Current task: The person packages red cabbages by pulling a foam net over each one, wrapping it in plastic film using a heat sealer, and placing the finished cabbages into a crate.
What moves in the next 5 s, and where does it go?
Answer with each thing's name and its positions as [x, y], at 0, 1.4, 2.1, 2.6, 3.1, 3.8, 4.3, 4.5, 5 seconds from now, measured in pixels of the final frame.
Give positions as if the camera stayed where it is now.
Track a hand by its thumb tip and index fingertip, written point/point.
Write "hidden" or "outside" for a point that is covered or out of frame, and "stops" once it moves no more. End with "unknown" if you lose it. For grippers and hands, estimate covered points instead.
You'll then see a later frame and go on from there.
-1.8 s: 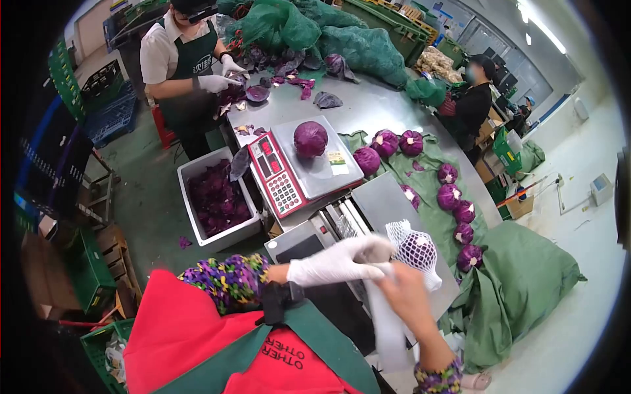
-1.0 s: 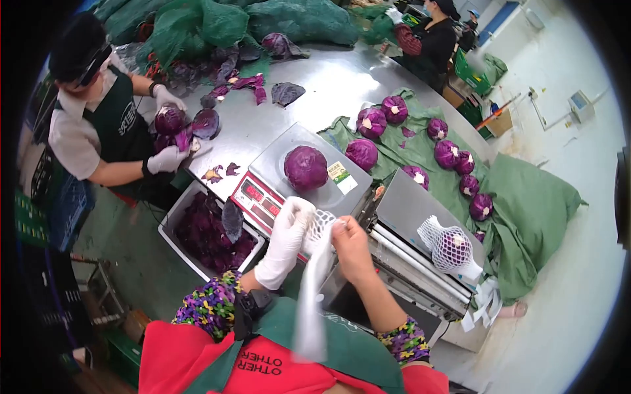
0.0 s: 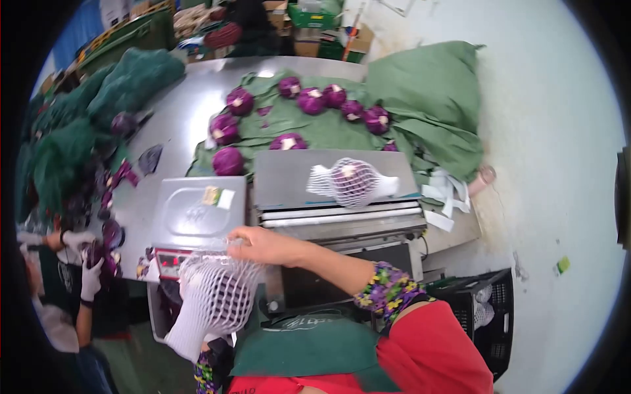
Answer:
red cabbage: [223, 295] [350, 182] [345, 180] [345, 180] [369, 249] [371, 273] [371, 305] [394, 314] [354, 343]
white foam net: [215, 298] [345, 183] [342, 181] [342, 181] [370, 249] [372, 272] [371, 305] [394, 314] [354, 343]
sheet of clear plastic film: hidden hidden [357, 221] [357, 168] [369, 236] [374, 273] [375, 304] [400, 312] [367, 344]
left hand: [173, 283]/[187, 268] [335, 157]/[327, 135] [308, 227]/[317, 216] [339, 197]/[334, 145] [356, 215]/[371, 240] [320, 277]/[326, 285] [369, 309]/[368, 305] [392, 301]/[394, 300] [354, 303]/[357, 312]
right hand: [239, 243]/[228, 234] [376, 172]/[368, 158] [402, 214]/[397, 213] [385, 151]/[377, 139] [403, 254]/[378, 240] [417, 265]/[413, 273] [376, 309]/[370, 298] [393, 296]/[398, 291] [374, 316]/[373, 314]

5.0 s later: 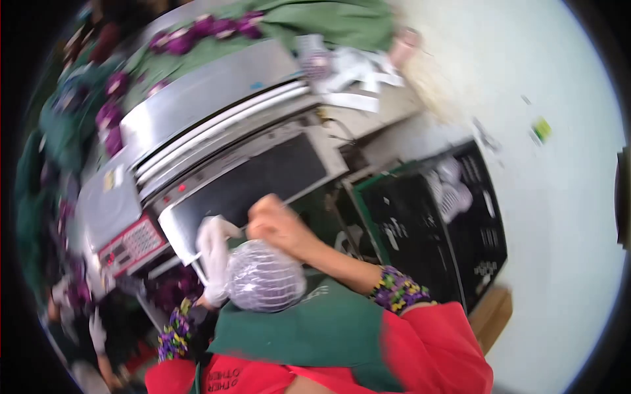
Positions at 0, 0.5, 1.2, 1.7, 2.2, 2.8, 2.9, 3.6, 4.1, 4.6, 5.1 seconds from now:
red cabbage: [264, 276] [345, 246] [460, 219] hidden hidden hidden hidden hidden hidden hidden hidden
white foam net: [264, 276] [345, 246] [460, 219] hidden hidden hidden hidden hidden hidden hidden hidden
red cabbage: [158, 89] [158, 89] [158, 89] [158, 89] [158, 104] [126, 80] [101, 100] [90, 204] [90, 204] [90, 204] [99, 213]
white foam net: hidden hidden hidden [349, 102] [349, 102] [341, 98] [353, 98] [205, 124] [210, 230] [98, 225] [97, 204]
sheet of clear plastic film: [264, 276] [362, 249] [461, 219] hidden hidden hidden hidden hidden hidden hidden hidden
left hand: [229, 227]/[245, 236] [348, 205]/[358, 215] [342, 197]/[337, 188] [154, 85]/[136, 80] [149, 105]/[156, 95] [111, 72]/[128, 72] [83, 99]/[96, 96] [102, 182]/[105, 180] [139, 186]/[137, 187] [87, 246]/[88, 244] [86, 220]/[88, 220]
right hand: [252, 238]/[253, 235] [376, 268]/[372, 224] [464, 216]/[468, 225] [469, 162]/[477, 156] [403, 102]/[402, 100] [348, 94]/[351, 91] [366, 94]/[371, 93] [205, 114]/[208, 107] [158, 182]/[155, 181] [110, 208]/[120, 201] [101, 177]/[104, 182]

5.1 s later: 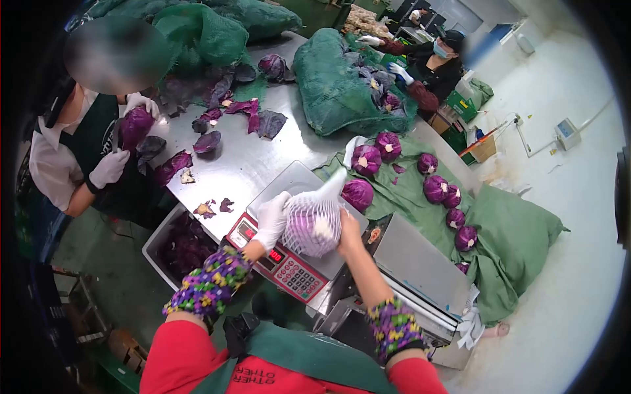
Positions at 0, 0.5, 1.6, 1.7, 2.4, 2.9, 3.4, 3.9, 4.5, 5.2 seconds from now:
red cabbage: [313, 227] [335, 337] [462, 294] [447, 289] [452, 289] [452, 289] [452, 277] [406, 355] [411, 367] [398, 389]
white foam net: [315, 215] [335, 346] [461, 294] [447, 289] [451, 290] [451, 290] [453, 276] [406, 355] [411, 367] [398, 389]
sheet of clear plastic film: hidden hidden hidden hidden [417, 313] [452, 321] [441, 279] [398, 350] [404, 366] [395, 388]
left hand: [293, 203]/[291, 202] [319, 289]/[345, 302] [470, 277]/[457, 263] [450, 276]/[438, 261] [385, 286]/[408, 282] [434, 303]/[434, 299] [458, 275]/[455, 251] [411, 338]/[406, 347] [375, 348]/[376, 356] [405, 368]/[404, 370]
right hand: [341, 209]/[332, 209] [381, 346]/[347, 347] [472, 278]/[474, 258] [453, 272]/[457, 253] [454, 330]/[454, 319] [485, 327]/[484, 327] [444, 295]/[459, 266] [413, 365]/[405, 356] [434, 368]/[428, 373] [423, 367]/[419, 371]

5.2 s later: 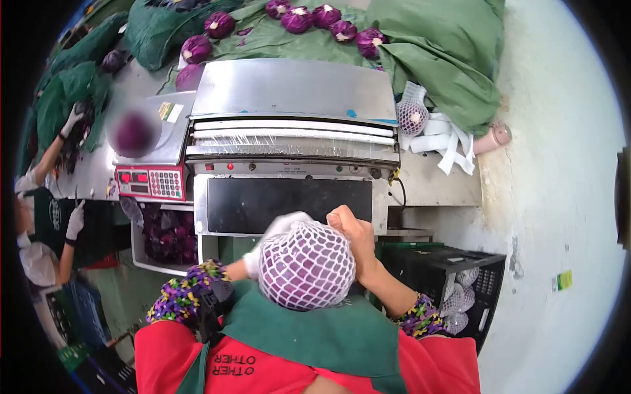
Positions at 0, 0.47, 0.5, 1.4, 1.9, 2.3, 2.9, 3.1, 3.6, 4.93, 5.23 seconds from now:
red cabbage: [307, 266] [259, 288] [257, 286] [456, 352] [440, 329] hidden hidden hidden hidden hidden hidden
white foam net: [307, 266] [259, 288] [257, 286] [456, 352] [440, 329] hidden hidden hidden hidden hidden hidden
red cabbage: [134, 132] [134, 132] [134, 132] [134, 132] [134, 132] [134, 132] [134, 132] [134, 132] [134, 132] [189, 211] [254, 173]
white foam net: hidden hidden hidden hidden hidden hidden [314, 173] [295, 198] [180, 205] [188, 200] [247, 171]
sheet of clear plastic film: [307, 266] [258, 286] [255, 284] [455, 352] [440, 329] hidden hidden hidden hidden hidden hidden
left hand: [301, 226]/[315, 231] [268, 264]/[291, 250] [267, 252]/[293, 250] [442, 290]/[436, 282] [329, 245]/[332, 238] [270, 210]/[277, 204] [276, 182]/[261, 163] [215, 189]/[215, 180] [124, 179]/[130, 175] [139, 191]/[160, 176] [148, 138]/[168, 107]
right hand: [328, 217]/[335, 226] [254, 259]/[246, 255] [264, 257]/[255, 253] [462, 358]/[463, 347] [463, 329]/[463, 330] [460, 176]/[456, 165] [299, 176]/[302, 161] [245, 186]/[248, 193] [144, 163]/[150, 161] [201, 149]/[191, 160] [293, 116]/[249, 140]

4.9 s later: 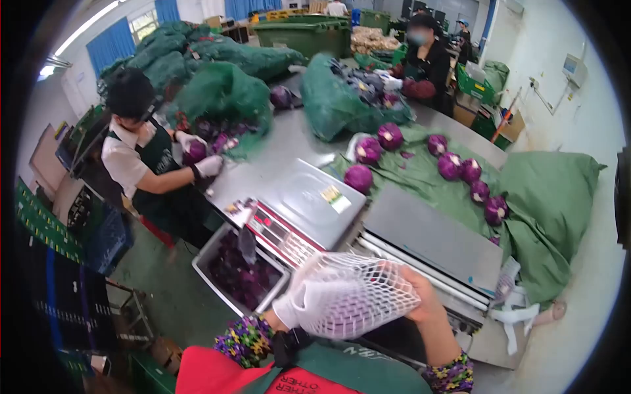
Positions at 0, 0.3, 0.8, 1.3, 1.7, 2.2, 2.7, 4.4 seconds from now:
red cabbage: [345, 303] [419, 308] [453, 242] [449, 251] [449, 251] [453, 245] [412, 335] [376, 367]
white foam net: [347, 295] [413, 304] [450, 249] [449, 255] [449, 255] [455, 243] [415, 335] [379, 368]
sheet of clear plastic film: hidden hidden hidden [425, 282] [431, 293] [449, 251] [410, 321] [380, 368]
left hand: [316, 266]/[340, 267] [386, 259]/[397, 239] [448, 206]/[453, 208] [370, 243]/[394, 243] [399, 264]/[399, 269] [447, 255]/[460, 216] [421, 303]/[424, 328] [399, 318]/[401, 347]
right hand: [392, 274]/[372, 272] [458, 284]/[425, 285] [481, 226]/[472, 226] [483, 300]/[481, 289] [488, 304]/[489, 303] [461, 260]/[468, 234] [444, 332]/[423, 331] [417, 336]/[422, 343]

